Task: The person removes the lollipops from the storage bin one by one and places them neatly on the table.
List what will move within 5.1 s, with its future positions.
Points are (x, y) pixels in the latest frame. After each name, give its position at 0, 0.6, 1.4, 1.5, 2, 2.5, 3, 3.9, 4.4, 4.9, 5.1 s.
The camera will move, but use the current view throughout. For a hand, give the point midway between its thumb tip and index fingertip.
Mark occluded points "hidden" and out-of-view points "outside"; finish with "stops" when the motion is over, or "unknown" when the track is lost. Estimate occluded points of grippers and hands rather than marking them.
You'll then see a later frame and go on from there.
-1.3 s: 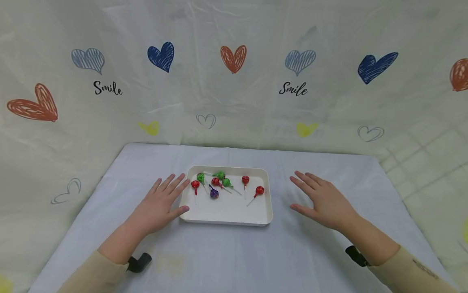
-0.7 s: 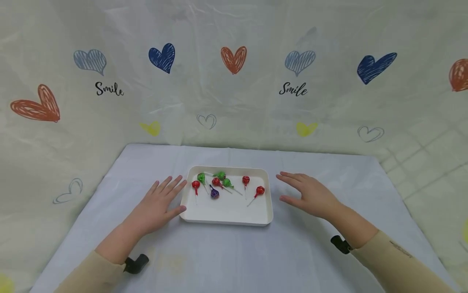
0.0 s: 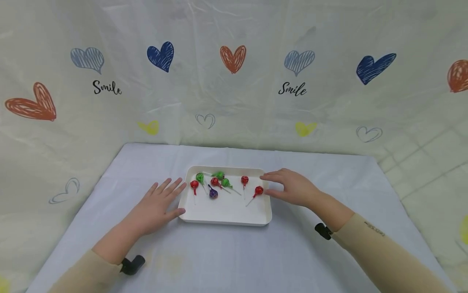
red lollipop: (258, 192) (258, 192) (257, 191) (258, 191) (260, 183) (282, 181) (286, 192) (278, 204) stops
left hand: (190, 199) (196, 206) unknown
right hand: (270, 187) (264, 193) (263, 193) (263, 192) (266, 185) (287, 183) (293, 194) (283, 205) (282, 205) (283, 196) (282, 193)

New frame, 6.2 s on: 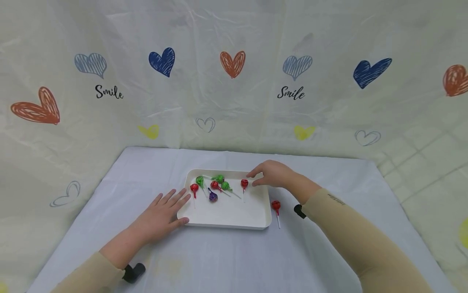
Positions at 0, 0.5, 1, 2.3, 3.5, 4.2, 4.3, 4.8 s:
red lollipop: (244, 185) (244, 185) (244, 184) (247, 182) (288, 193) (287, 206) stops
right hand: (256, 183) (251, 184) (249, 186) (252, 183) (294, 194) (292, 205) stops

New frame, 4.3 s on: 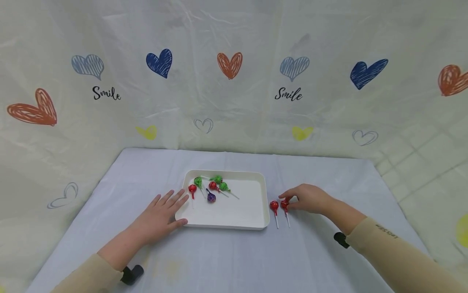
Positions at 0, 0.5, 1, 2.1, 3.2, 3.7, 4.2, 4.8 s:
green lollipop: (224, 187) (224, 187) (224, 187) (224, 187) (224, 187) (223, 186) (227, 188) (236, 190)
right hand: (290, 206) (289, 208) (290, 204) (274, 189) (236, 188) (228, 188) (232, 191) (240, 193)

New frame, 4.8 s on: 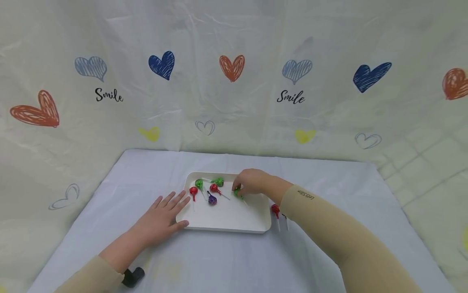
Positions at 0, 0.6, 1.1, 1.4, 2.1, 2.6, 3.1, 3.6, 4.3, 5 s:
green lollipop: (238, 192) (241, 192) (245, 187) (252, 182) (293, 190) (297, 202) (295, 209) stops
right hand: (242, 195) (245, 194) (249, 188) (257, 184) (299, 191) (303, 204) (300, 210) (299, 210) (300, 202) (283, 191)

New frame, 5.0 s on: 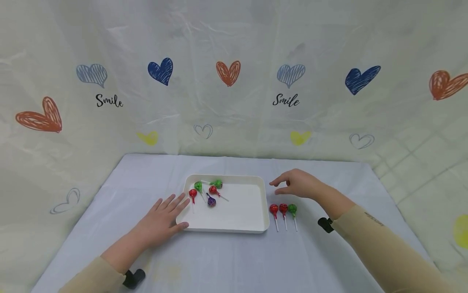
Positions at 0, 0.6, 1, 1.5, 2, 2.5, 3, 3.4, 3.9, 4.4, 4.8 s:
red lollipop: (214, 190) (214, 190) (214, 190) (214, 190) (213, 190) (215, 192) (217, 194) (221, 194) (227, 188) (242, 184) (259, 184)
right hand: (280, 191) (250, 185) (236, 183) (222, 189) (217, 193) (219, 196) (221, 199) (224, 197) (231, 190) (247, 185) (264, 185)

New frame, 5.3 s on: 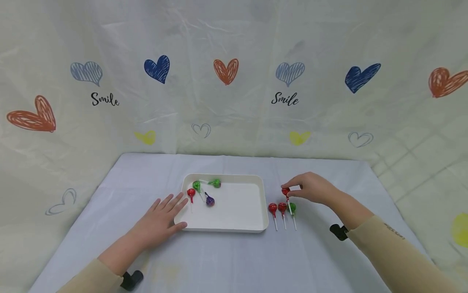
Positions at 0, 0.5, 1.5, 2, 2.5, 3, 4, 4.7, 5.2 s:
red lollipop: (286, 192) (301, 201) (301, 208) (301, 208) (301, 208) (301, 208) hidden hidden hidden
purple lollipop: (210, 201) (210, 201) (210, 201) (210, 201) (210, 201) (210, 201) (210, 201) (210, 200) (219, 203)
right hand: (292, 193) (306, 202) (305, 207) (304, 203) (293, 196) (272, 191) (224, 197) (214, 204) (224, 206)

